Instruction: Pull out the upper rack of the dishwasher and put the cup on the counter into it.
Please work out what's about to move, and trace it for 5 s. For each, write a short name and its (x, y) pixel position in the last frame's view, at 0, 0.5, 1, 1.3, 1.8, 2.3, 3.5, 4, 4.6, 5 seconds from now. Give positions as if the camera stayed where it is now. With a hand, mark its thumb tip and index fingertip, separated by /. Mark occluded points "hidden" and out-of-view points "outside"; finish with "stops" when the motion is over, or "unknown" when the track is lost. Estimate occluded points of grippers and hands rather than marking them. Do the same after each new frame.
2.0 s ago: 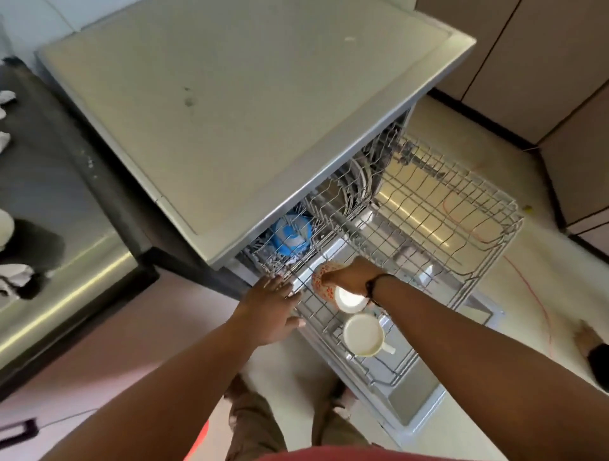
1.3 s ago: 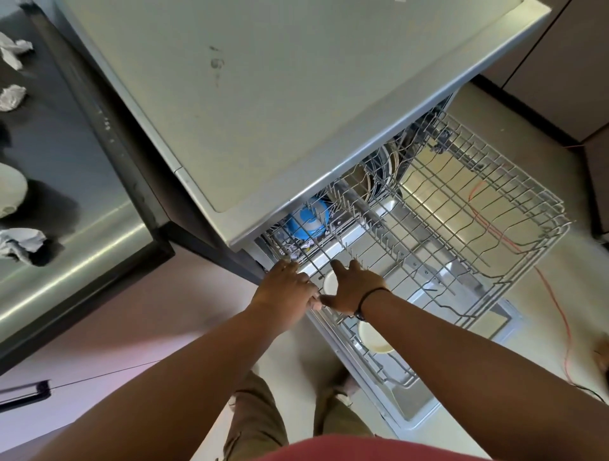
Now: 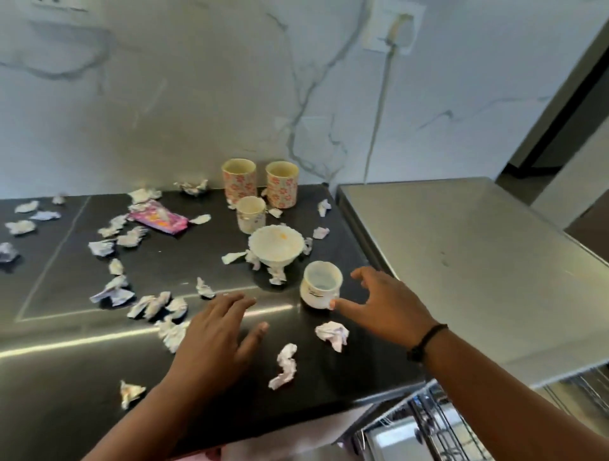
rounded white teacup: (321, 285) (315, 283) (392, 295) (549, 368) outside outside outside outside outside outside
left hand: (266, 325)/(255, 304) (267, 328)/(253, 289) (346, 324)/(336, 282) (477, 378)/(467, 332) (572, 408)/(582, 365) (538, 391)/(571, 361) (544, 391)/(573, 361) (545, 391)/(572, 361) (540, 392)/(571, 361) (549, 396)/(575, 361)
right hand: (329, 303)/(350, 274) (298, 293)/(321, 269) (380, 299)/(400, 281) (542, 374)/(543, 350) outside outside outside outside outside outside

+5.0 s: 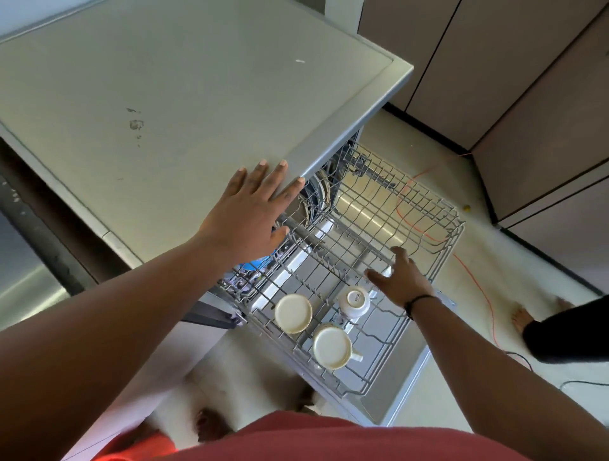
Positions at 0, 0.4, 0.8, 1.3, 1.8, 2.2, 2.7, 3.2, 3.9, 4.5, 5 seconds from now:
small white cup with patterned rim: outside outside outside outside outside outside outside (72, 155) (353, 264) (318, 269) (320, 275)
left hand: (285, 227)/(296, 176) (232, 269)/(217, 204) outside outside outside outside outside outside (282, 223)/(276, 158) (274, 211)/(277, 158) (274, 210)/(275, 155)
right hand: (365, 272)/(391, 249) (308, 232)/(349, 191) outside outside outside outside outside outside/(56, 121) (339, 261)/(358, 253) (306, 273)/(326, 250) (303, 275)/(335, 257)

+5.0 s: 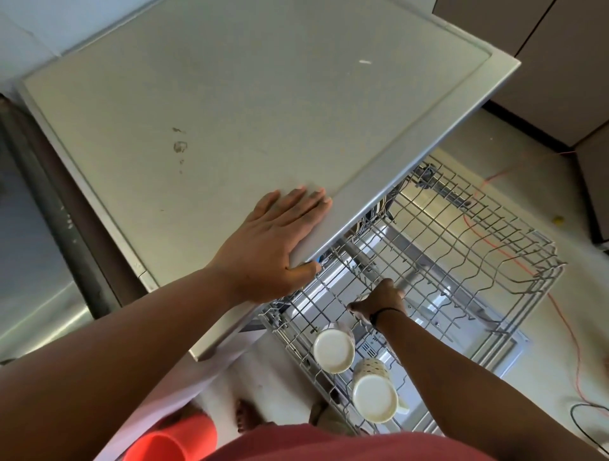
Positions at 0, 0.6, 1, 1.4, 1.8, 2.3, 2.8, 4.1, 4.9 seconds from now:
small white cup with patterned rim: (365, 305) (370, 313) (370, 313) (372, 315) (372, 315) (370, 314) (372, 319) (369, 329) (369, 329)
left hand: (319, 261)/(326, 194) (318, 261)/(326, 196) (319, 261)/(325, 196) (318, 261)/(324, 195) (318, 262)/(326, 195) (317, 260)/(325, 195) (318, 261)/(325, 195) (1, 376)/(14, 279) outside
right hand: (346, 306)/(385, 286) (355, 316)/(389, 290) (352, 317)/(383, 292) (357, 317)/(385, 289) (361, 317)/(386, 291) (358, 317)/(384, 290) (355, 312)/(385, 294) (136, 266)/(178, 225) outside

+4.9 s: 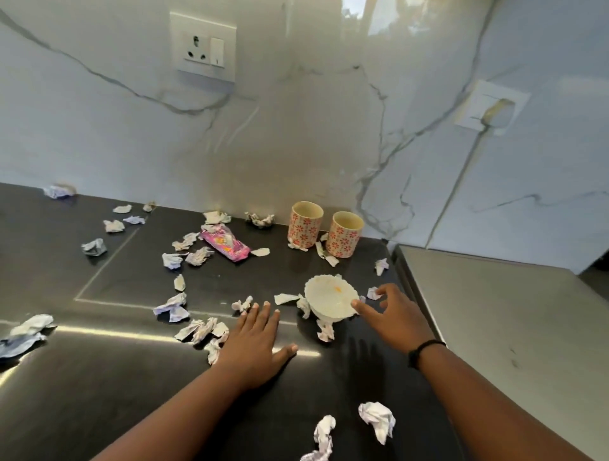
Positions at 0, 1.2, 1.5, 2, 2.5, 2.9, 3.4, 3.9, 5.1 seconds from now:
red floral mug: (344, 234) (366, 221) (392, 258) outside outside outside outside outside hidden
left hand: (297, 345)/(278, 300) (298, 331)/(280, 291) (365, 295)/(351, 264) outside outside outside outside outside outside
right hand: (353, 302)/(373, 292) (356, 222)/(379, 208) (389, 261)/(406, 234) outside unknown

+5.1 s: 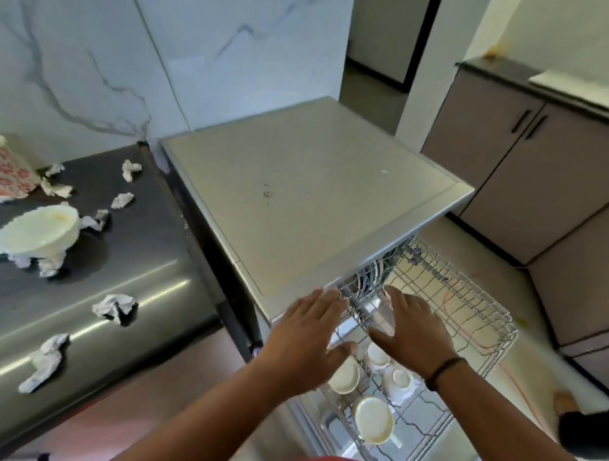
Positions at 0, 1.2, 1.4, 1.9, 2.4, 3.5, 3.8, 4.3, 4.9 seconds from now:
red floral mug: (13, 174) (13, 174) (13, 174) (8, 168) outside (398, 253) (421, 303) (365, 311) (348, 312)
left hand: (354, 340)/(347, 289) outside outside outside outside (391, 215)/(386, 228) (398, 290)/(391, 304) (338, 342)/(324, 312) (333, 343)/(324, 310)
right hand: (364, 327)/(384, 284) outside/(17, 182) outside/(9, 160) outside/(8, 149) outside (403, 278)/(423, 243) (428, 313)/(446, 281) (362, 325)/(365, 289) (346, 318)/(342, 288)

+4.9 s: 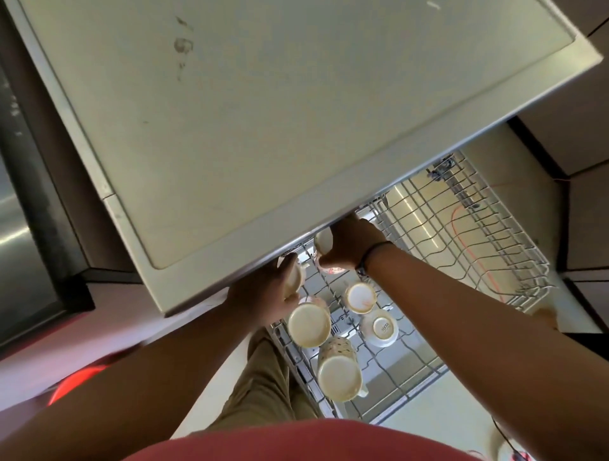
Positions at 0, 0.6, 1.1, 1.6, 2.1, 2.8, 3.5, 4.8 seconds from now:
red floral mug: (328, 249) (329, 253) (330, 252) (326, 252) (333, 251) (337, 256) (352, 274) hidden
left hand: (302, 291)/(295, 246) (302, 292)/(295, 248) (303, 292)/(295, 248) (302, 293)/(294, 248) (303, 293)/(294, 248) (303, 294)/(297, 249) (372, 367)/(376, 297) outside
right hand: (323, 261)/(325, 217) (331, 272)/(324, 227) (332, 275)/(323, 226) (329, 274)/(322, 227) (332, 278)/(333, 226) (334, 280)/(339, 226) (362, 295)/(404, 228) outside

